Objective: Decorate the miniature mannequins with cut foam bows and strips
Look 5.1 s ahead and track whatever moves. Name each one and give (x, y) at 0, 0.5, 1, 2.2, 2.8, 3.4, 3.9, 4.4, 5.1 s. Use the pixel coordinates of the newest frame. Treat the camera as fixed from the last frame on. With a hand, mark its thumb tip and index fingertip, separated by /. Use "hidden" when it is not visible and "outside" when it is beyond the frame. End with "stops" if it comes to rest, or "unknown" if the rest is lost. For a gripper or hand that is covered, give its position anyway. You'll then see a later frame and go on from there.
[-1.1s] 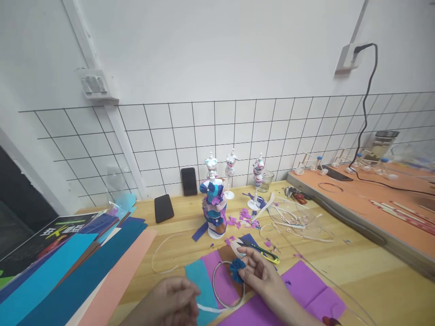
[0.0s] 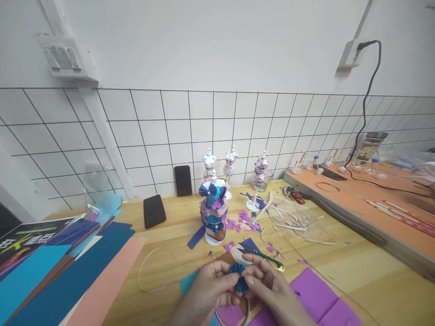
small blue pleated bow: (239, 277) (242, 282) (242, 276) (239, 277) (215, 252) (210, 240) (213, 234) stops
left hand: (244, 274)/(237, 278) (249, 282)/(243, 282) (245, 276)/(239, 276) (214, 243)/(213, 243) (209, 235)/(212, 239) (211, 240)/(212, 246) (210, 246)/(210, 247) (210, 243)/(204, 248) (212, 239)/(210, 241)
right hand: (247, 279)/(242, 259) (245, 283)/(241, 262) (243, 279)/(243, 288) (239, 279)/(242, 290) (217, 256)/(218, 259) (210, 243)/(215, 250) (211, 242)/(217, 246) (211, 242)/(220, 249) (211, 240)/(221, 250)

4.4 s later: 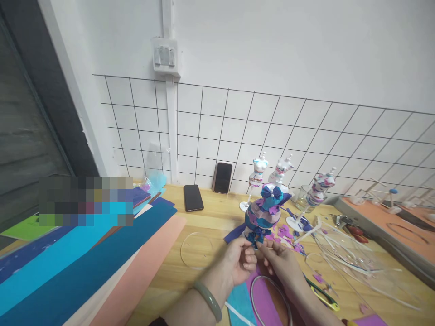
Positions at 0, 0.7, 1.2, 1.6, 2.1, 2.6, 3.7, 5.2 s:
left hand: (251, 244)/(247, 247) (255, 241)/(253, 242) (253, 239)/(254, 243) (249, 237)/(252, 246) (241, 229)/(251, 243) (238, 228)/(254, 241) (256, 238)/(255, 243) (251, 241)/(252, 250)

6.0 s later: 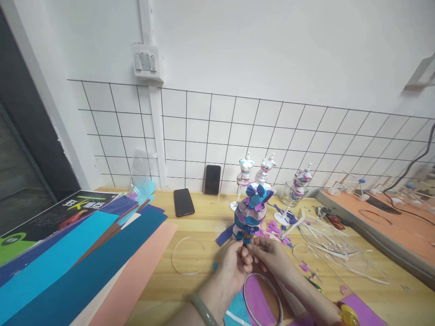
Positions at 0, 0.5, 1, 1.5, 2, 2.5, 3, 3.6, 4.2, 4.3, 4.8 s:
small blue pleated bow: (245, 236) (245, 237) (244, 234) (245, 236) (244, 239) (245, 238) (240, 231) (232, 228) hidden hidden hidden
miniature mannequin in layered blue and purple dress: (250, 213) (250, 213) (251, 213) (251, 213) (251, 214) (250, 214) (254, 208) (249, 209) (253, 204) stops
short dark blue strip: (225, 235) (225, 235) (225, 235) (225, 235) (225, 235) (225, 235) (225, 235) (225, 235) (225, 235) (225, 235) (227, 224)
left hand: (243, 241)/(244, 246) (241, 241)/(241, 249) (240, 239)/(241, 249) (239, 236)/(242, 249) (235, 232)/(239, 248) (234, 230)/(239, 249) (231, 231)/(240, 241) (228, 228)/(239, 241) (260, 249)/(261, 251) (251, 245)/(253, 245) (220, 239)/(221, 240)
right hand: (246, 243)/(249, 253) (252, 250)/(249, 259) (245, 242)/(244, 255) (246, 243)/(254, 260) (291, 203)/(291, 209) (262, 175)/(257, 175) (262, 166)/(262, 169) (258, 167)/(261, 171) (264, 165)/(265, 168) stops

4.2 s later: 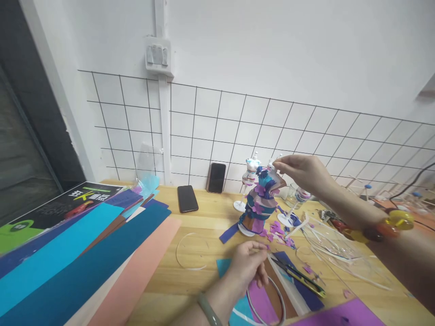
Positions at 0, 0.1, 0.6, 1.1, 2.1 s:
short dark blue strip: (230, 233) (230, 233) (232, 222) (221, 220) (223, 223)
left hand: (266, 248)/(266, 250) (256, 244)/(258, 244) (224, 237)/(225, 237) (220, 232)/(218, 231) (228, 231)/(221, 229)
right hand: (274, 165)/(274, 168) (276, 164)/(276, 167) (274, 167)/(273, 169) (267, 166)/(265, 170) (271, 169)/(266, 162)

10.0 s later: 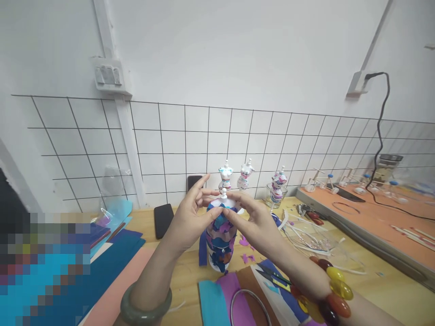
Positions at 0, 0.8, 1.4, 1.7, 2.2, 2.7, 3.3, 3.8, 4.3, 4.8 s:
small blue pleated bow: (220, 260) (220, 260) (220, 260) (220, 260) (220, 260) (219, 260) (219, 255) (213, 241) hidden hidden
miniature mannequin in layered blue and purple dress: (221, 234) (224, 232) (223, 234) (223, 234) (221, 234) (220, 233) (221, 228) (221, 217) (229, 220) (228, 224)
left hand: (220, 206)/(208, 174) (219, 209)/(209, 178) (222, 208)/(208, 178) (221, 208)/(209, 178) (221, 210)/(208, 178) (222, 212)/(209, 178) (189, 187)/(185, 176) (179, 187)/(176, 178) (180, 187)/(177, 180) (184, 188)/(182, 182)
right hand: (226, 209)/(222, 196) (228, 207)/(225, 195) (228, 207)/(225, 195) (227, 207)/(225, 196) (227, 206)/(226, 190) (226, 189)/(219, 190) (229, 180)/(225, 184) (228, 179)/(226, 184) (229, 179)/(231, 185) (230, 177)/(235, 183)

